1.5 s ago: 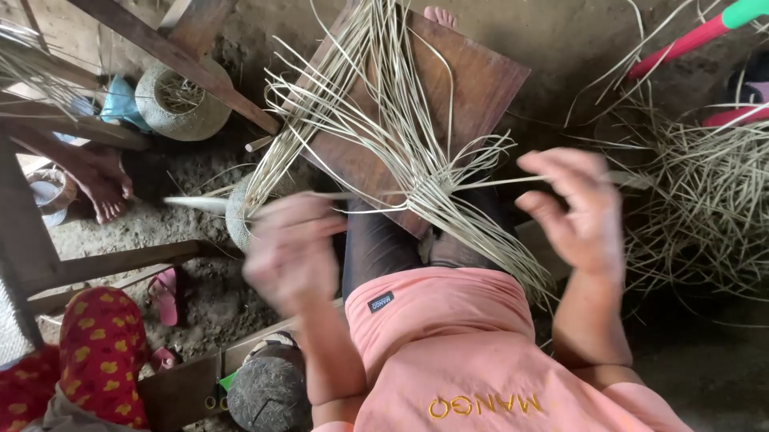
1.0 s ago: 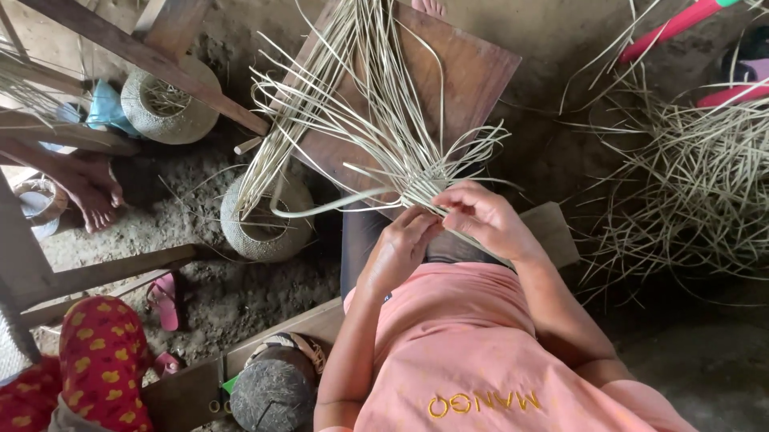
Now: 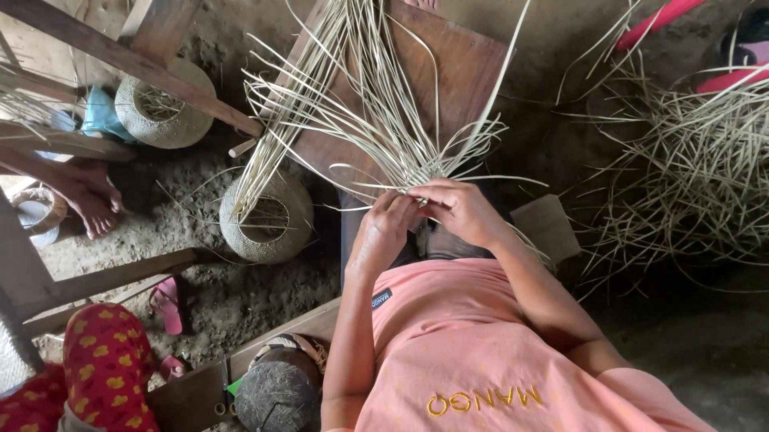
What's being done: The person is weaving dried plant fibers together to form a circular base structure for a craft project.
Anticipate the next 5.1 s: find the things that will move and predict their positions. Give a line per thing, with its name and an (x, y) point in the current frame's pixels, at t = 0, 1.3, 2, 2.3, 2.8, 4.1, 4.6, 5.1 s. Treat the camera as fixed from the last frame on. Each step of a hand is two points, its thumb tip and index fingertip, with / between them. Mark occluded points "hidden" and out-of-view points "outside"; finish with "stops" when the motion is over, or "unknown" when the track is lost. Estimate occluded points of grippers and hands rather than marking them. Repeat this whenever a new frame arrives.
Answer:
single dried fiber strand: (483, 118) (341, 232) hidden hidden hidden hidden hidden hidden
left hand: (419, 208)/(415, 203) (388, 195)/(385, 201) (397, 198)/(398, 196) (395, 200)/(396, 199) (404, 196)/(407, 196) (393, 202)/(395, 202) (404, 198)/(410, 199) (402, 199)/(406, 195)
right hand: (421, 207)/(408, 190) (418, 172)/(424, 171) (423, 163)/(429, 165) (439, 149)/(442, 120) (416, 182)/(404, 194) (394, 196)/(406, 193) (393, 197)/(404, 193) (408, 209)/(407, 200)

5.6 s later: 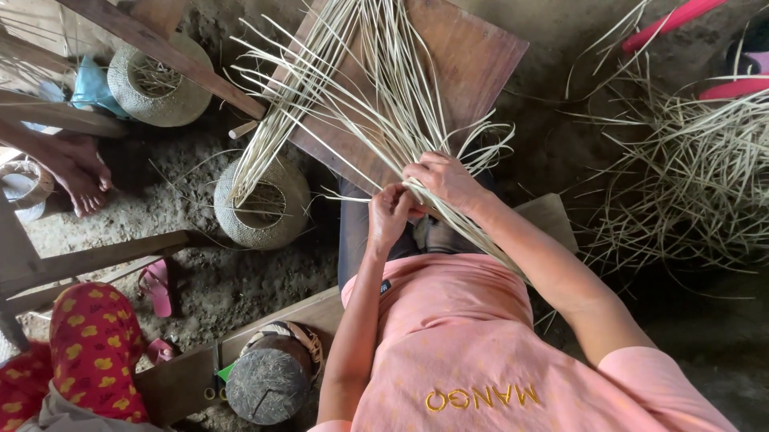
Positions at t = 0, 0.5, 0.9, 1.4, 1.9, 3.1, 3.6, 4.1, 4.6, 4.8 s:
woven fiber base with long loose ends: (429, 179) (430, 179) (433, 180) (434, 182) (437, 188) stops
left hand: (412, 192)/(416, 193) (413, 192)/(416, 197) (410, 191)/(414, 198) (412, 200)/(417, 204) (414, 204)/(422, 214) (423, 203)/(424, 215) (423, 201)/(426, 212) (424, 201)/(427, 212) (423, 199)/(420, 209) (422, 196)/(419, 209)
right hand: (410, 180)/(412, 179) (410, 194)/(413, 190) (432, 197)/(421, 201) (427, 186)/(428, 181) (508, 133)/(507, 129) (435, 213)/(445, 210) (442, 207)/(449, 210) (416, 201)/(423, 204) (424, 198)/(430, 192) (436, 210)/(440, 203)

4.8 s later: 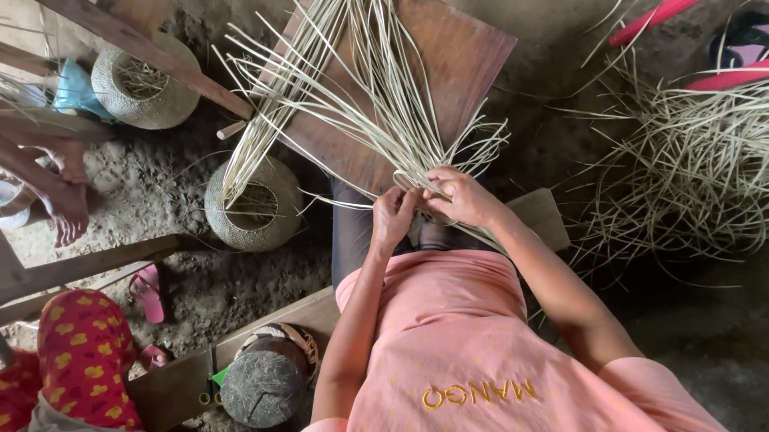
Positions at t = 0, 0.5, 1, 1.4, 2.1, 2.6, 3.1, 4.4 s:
right hand: (427, 206)/(431, 199) (431, 207)/(443, 205) (427, 193)/(433, 196) (410, 192)/(417, 190) (422, 196)/(430, 193) (428, 209)/(444, 205) (437, 197)/(442, 197) (418, 189)/(433, 184)

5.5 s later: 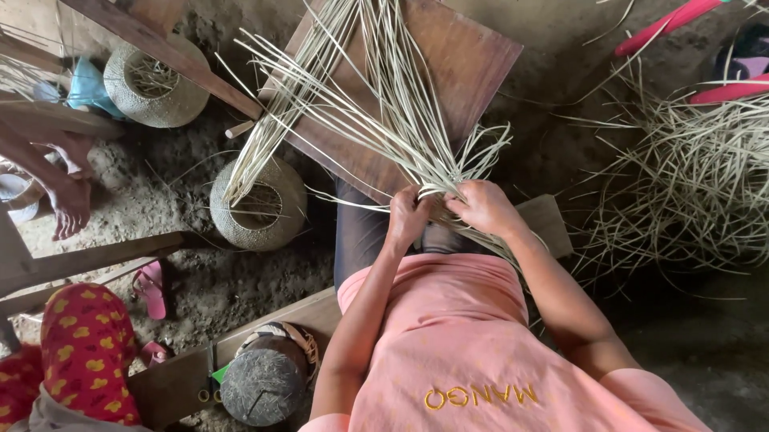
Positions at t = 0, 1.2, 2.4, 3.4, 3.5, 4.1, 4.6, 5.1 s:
right hand: (442, 204)/(460, 205) (432, 198)/(443, 187) (447, 201)/(464, 208) (430, 190)/(446, 184) (429, 191)/(439, 180) (444, 210)/(451, 204) (450, 204)/(469, 207) (441, 192)/(448, 195)

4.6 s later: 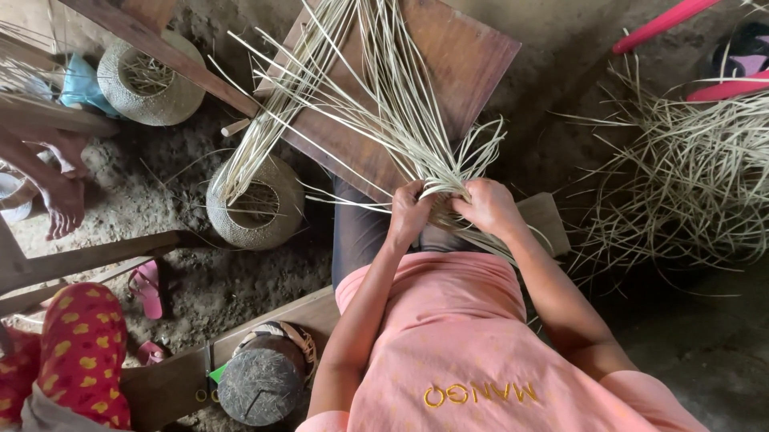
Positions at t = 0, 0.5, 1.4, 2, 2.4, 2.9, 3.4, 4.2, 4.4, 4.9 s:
left hand: (435, 194)/(438, 194) (439, 193)/(437, 197) (439, 191)/(441, 194) (437, 192)/(437, 195) (443, 191)/(445, 194) (442, 193)/(437, 197) (440, 190)/(436, 190) (394, 137)/(400, 126) (336, 91)/(333, 79) (412, 187)/(407, 203)
right hand: (449, 202)/(467, 206) (439, 191)/(446, 193) (448, 207)/(454, 199) (453, 204)/(478, 211) (445, 191)/(452, 194) (451, 181)/(459, 147) (450, 219)/(454, 203) (453, 231)/(460, 225) (456, 231)/(461, 224) (448, 221)/(448, 219)

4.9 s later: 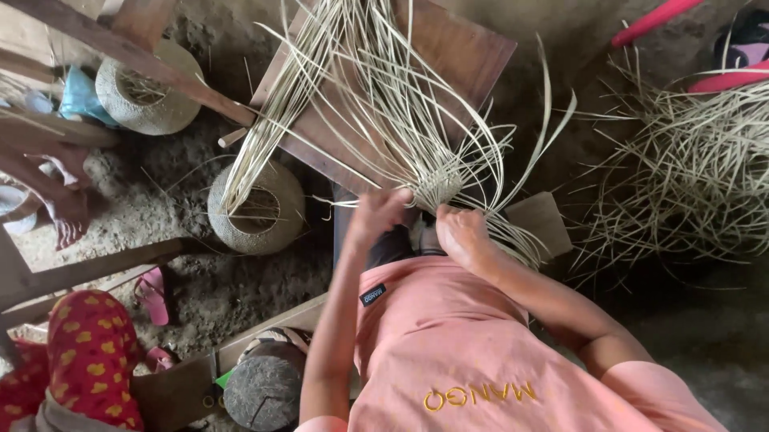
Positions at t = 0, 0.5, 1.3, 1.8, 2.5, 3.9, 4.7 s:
single dried fiber strand: hidden hidden hidden hidden hidden (329, 187) (505, 141)
left hand: (409, 192)/(404, 208) (410, 188)/(409, 194) (282, 199)/(286, 198) (218, 224)/(206, 215) (244, 214)/(229, 214) (342, 286)/(345, 284) (343, 217)/(350, 214)
right hand: (446, 224)/(446, 222) (512, 247)/(529, 264) (419, 223)/(436, 176) (425, 229)/(431, 181) (425, 229)/(433, 189) (350, 282)/(342, 278) (692, 195)/(727, 157)

